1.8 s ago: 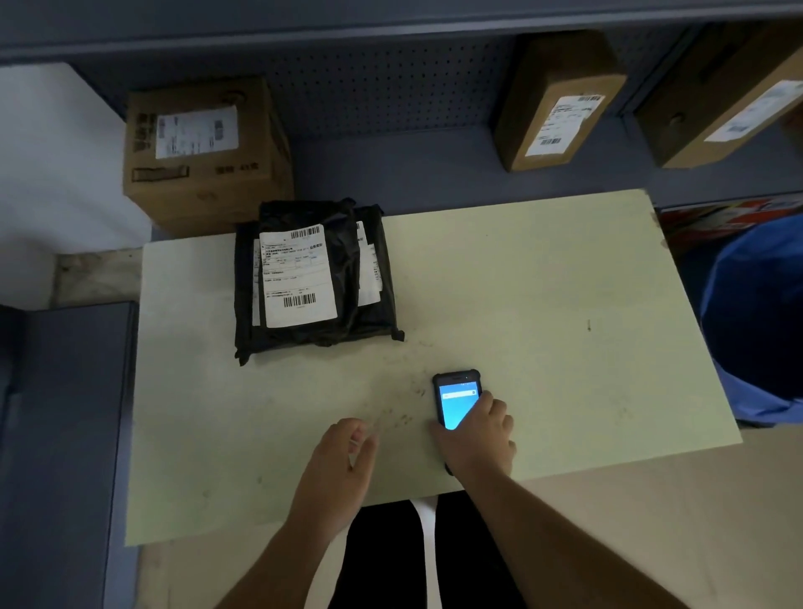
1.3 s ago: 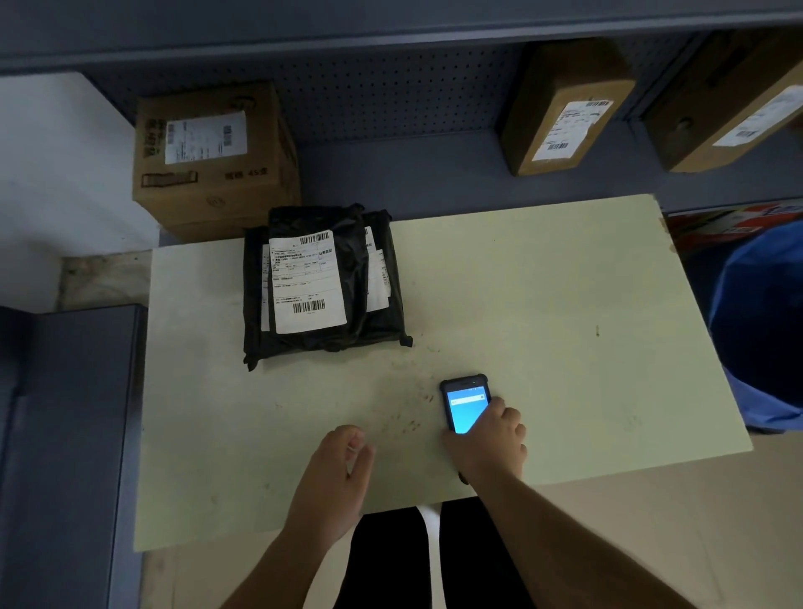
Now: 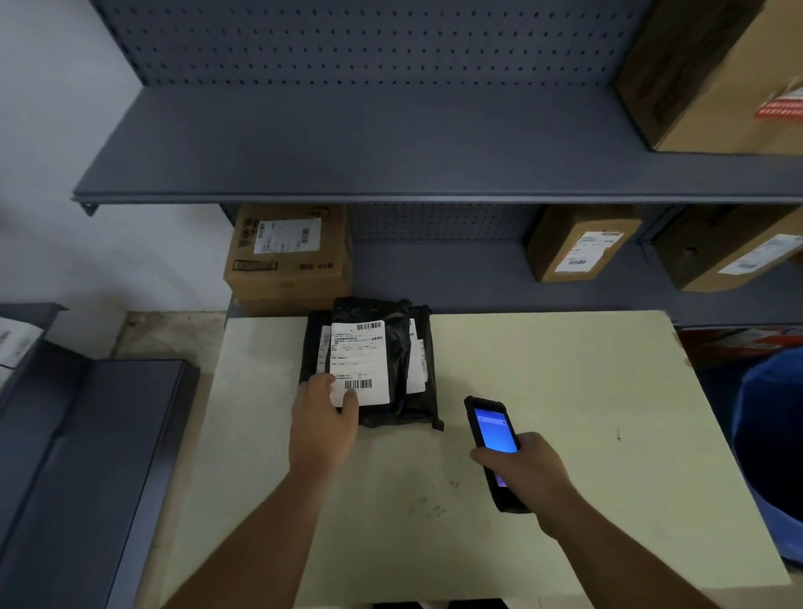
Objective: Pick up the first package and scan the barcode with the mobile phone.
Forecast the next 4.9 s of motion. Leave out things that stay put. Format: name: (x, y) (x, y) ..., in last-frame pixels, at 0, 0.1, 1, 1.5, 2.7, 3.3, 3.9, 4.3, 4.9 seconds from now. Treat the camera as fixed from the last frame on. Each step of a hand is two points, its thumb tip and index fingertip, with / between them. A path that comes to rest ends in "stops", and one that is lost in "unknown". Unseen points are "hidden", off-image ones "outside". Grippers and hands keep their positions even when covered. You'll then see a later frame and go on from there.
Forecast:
black mobile phone scanner: (499, 453) (494, 448) (478, 440) (497, 436) (529, 473) (525, 480) (562, 475) (623, 448) (675, 425)
black package with white label: (369, 360) (369, 360) (373, 354) (380, 357) (427, 350) (427, 354) (448, 358) (506, 364) (568, 357)
left hand: (349, 391)/(336, 383) (349, 387)/(326, 372) (395, 396)/(336, 381) (388, 403)/(350, 386) (419, 410)/(399, 381) (420, 415)/(398, 385) (448, 415)/(426, 388) (514, 417)/(493, 397) (576, 401)/(560, 397)
right hand: (476, 459)/(499, 459) (471, 456)/(495, 447) (459, 456)/(481, 429) (480, 455)/(500, 429) (505, 494)/(524, 475) (499, 498)/(521, 482) (536, 488)/(556, 480) (600, 457)/(619, 453) (656, 429)/(665, 431)

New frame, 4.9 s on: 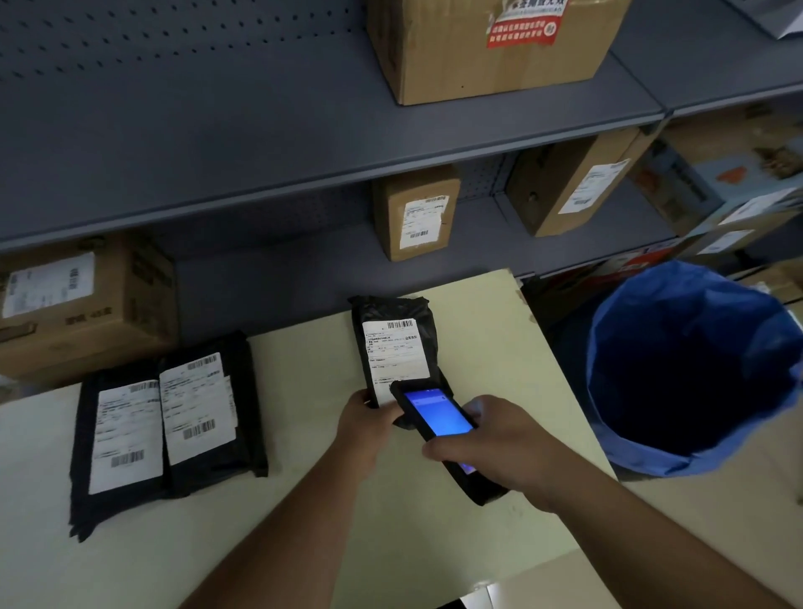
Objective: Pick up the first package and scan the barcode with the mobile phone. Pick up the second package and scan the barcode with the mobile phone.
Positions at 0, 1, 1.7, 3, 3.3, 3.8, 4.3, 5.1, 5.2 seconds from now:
black mobile phone scanner: (448, 437) (468, 443) (320, 485) (175, 524) (185, 519) (203, 524) (205, 533) (99, 547) (92, 550)
black package with white label: (398, 353) (431, 348) stops
black package with white label: (122, 442) (122, 442) (122, 442) (137, 434) (143, 430) (140, 432) (133, 437) (86, 400) (97, 398)
left hand: (402, 404)/(392, 401) (416, 390)/(422, 388) (268, 443)/(265, 423) (152, 467)/(103, 481) (166, 464)/(107, 487) (163, 468)/(89, 485) (126, 494)/(119, 499) (77, 488)/(77, 461) (88, 487)/(84, 459)
right hand: (427, 448)/(453, 438) (449, 455)/(472, 444) (294, 514)/(332, 478) (135, 554)/(192, 512) (150, 546)/(201, 506) (167, 551)/(218, 509) (169, 562)/(222, 518) (70, 577)/(118, 547) (59, 579)/(111, 544)

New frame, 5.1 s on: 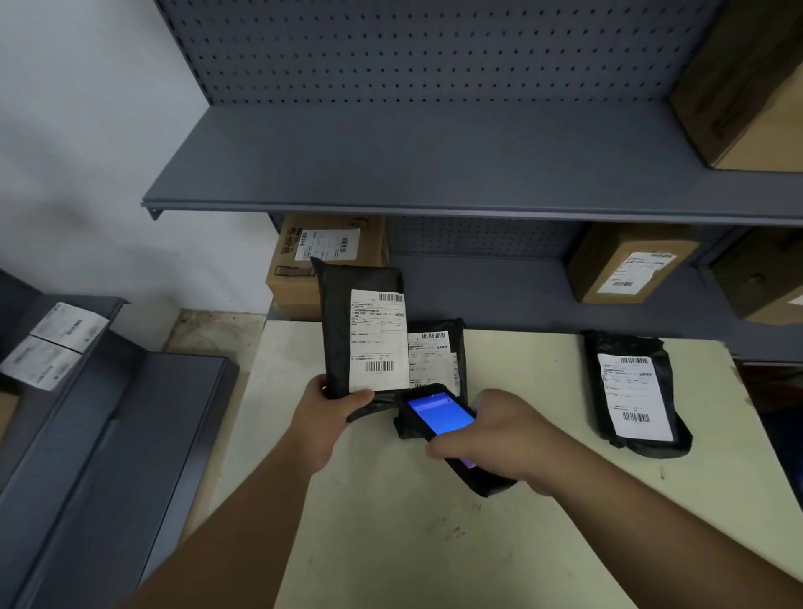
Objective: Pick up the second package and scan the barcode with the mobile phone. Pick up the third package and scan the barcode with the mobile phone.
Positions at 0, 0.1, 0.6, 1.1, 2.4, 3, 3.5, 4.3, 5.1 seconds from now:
black mobile phone scanner: (454, 436) (454, 436) (459, 442) (461, 440) (592, 419) (651, 431) (656, 431) (549, 427) (498, 429)
black package with white label: (365, 335) (372, 336) (379, 337) (378, 336) (523, 358) (562, 375) (567, 375) stops
left hand: (371, 395)/(350, 377) (377, 398)/(355, 378) (382, 401)/(358, 378) (384, 401)/(361, 381) (516, 414)/(519, 412) (553, 422)/(534, 408) (559, 419)/(554, 416) (462, 396)/(459, 381) (438, 411)/(405, 412)
right hand: (434, 449)/(467, 442) (431, 446)/(466, 437) (426, 454)/(465, 445) (434, 449)/(471, 441) (570, 422)/(597, 431) (628, 431)/(656, 442) (633, 431)/(669, 443) (528, 431)/(554, 435) (476, 431)/(500, 435)

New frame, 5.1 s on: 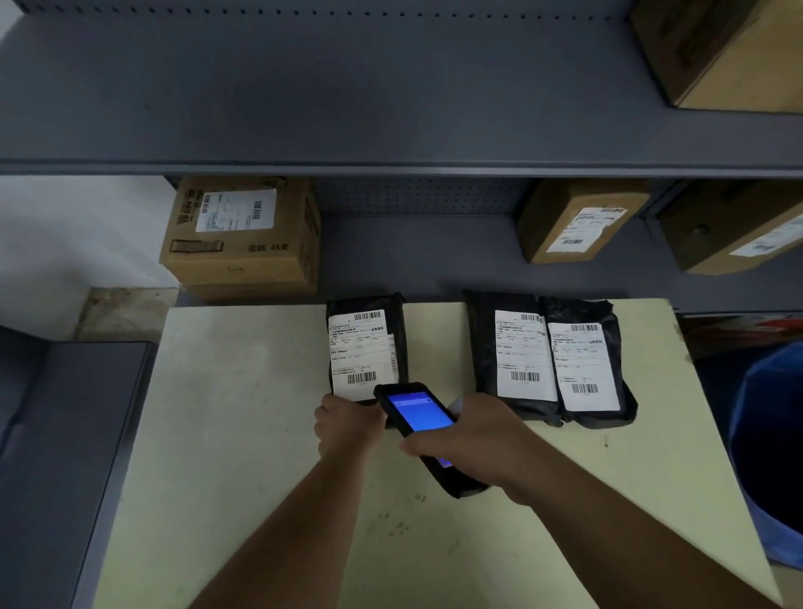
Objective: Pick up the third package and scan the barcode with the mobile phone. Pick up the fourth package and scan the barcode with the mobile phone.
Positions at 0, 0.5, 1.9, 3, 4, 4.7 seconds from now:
black mobile phone scanner: (432, 437) (450, 435) (438, 483) (423, 478) (604, 469) (686, 462)
black package with overlapping white labels: (366, 358) (378, 355) (353, 365) (346, 362) (490, 341) (567, 340)
left hand: (376, 402)/(340, 404) (392, 398)/(353, 396) (355, 440)/(353, 405) (345, 439)/(338, 402) (496, 411)/(496, 394) (574, 394)/(577, 386)
right hand: (405, 446)/(436, 441) (426, 442)/(454, 436) (405, 500)/(449, 483) (389, 497)/(432, 480) (573, 475)/(603, 477) (664, 461)/(669, 463)

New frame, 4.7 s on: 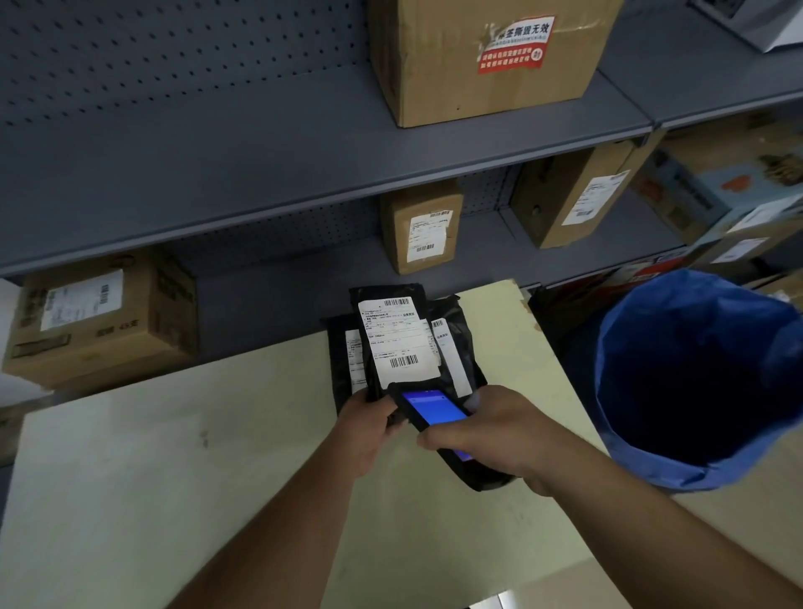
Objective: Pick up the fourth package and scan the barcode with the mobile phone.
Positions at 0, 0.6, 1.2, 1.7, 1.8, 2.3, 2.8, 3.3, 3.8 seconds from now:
black mobile phone scanner: (448, 433) (460, 432) (413, 445) (343, 487) (331, 494) (311, 540) (331, 573) (331, 568) (331, 565)
black package with overlapping white labels: (395, 344) (404, 346) (410, 352) stops
left hand: (404, 393)/(405, 384) (409, 397)/(414, 392) (374, 408)/(357, 401) (283, 454)/(264, 446) (269, 465)/(251, 457) (223, 520)/(211, 502) (245, 566)/(236, 539) (257, 578)/(244, 551) (254, 578)/(246, 547)
right hand: (418, 439)/(446, 438) (434, 437)/(457, 439) (391, 460)/(422, 454) (319, 506)/(354, 493) (303, 517)/(343, 499) (284, 557)/(330, 526) (308, 588)/(349, 560) (305, 582)/(352, 546) (307, 577)/(357, 532)

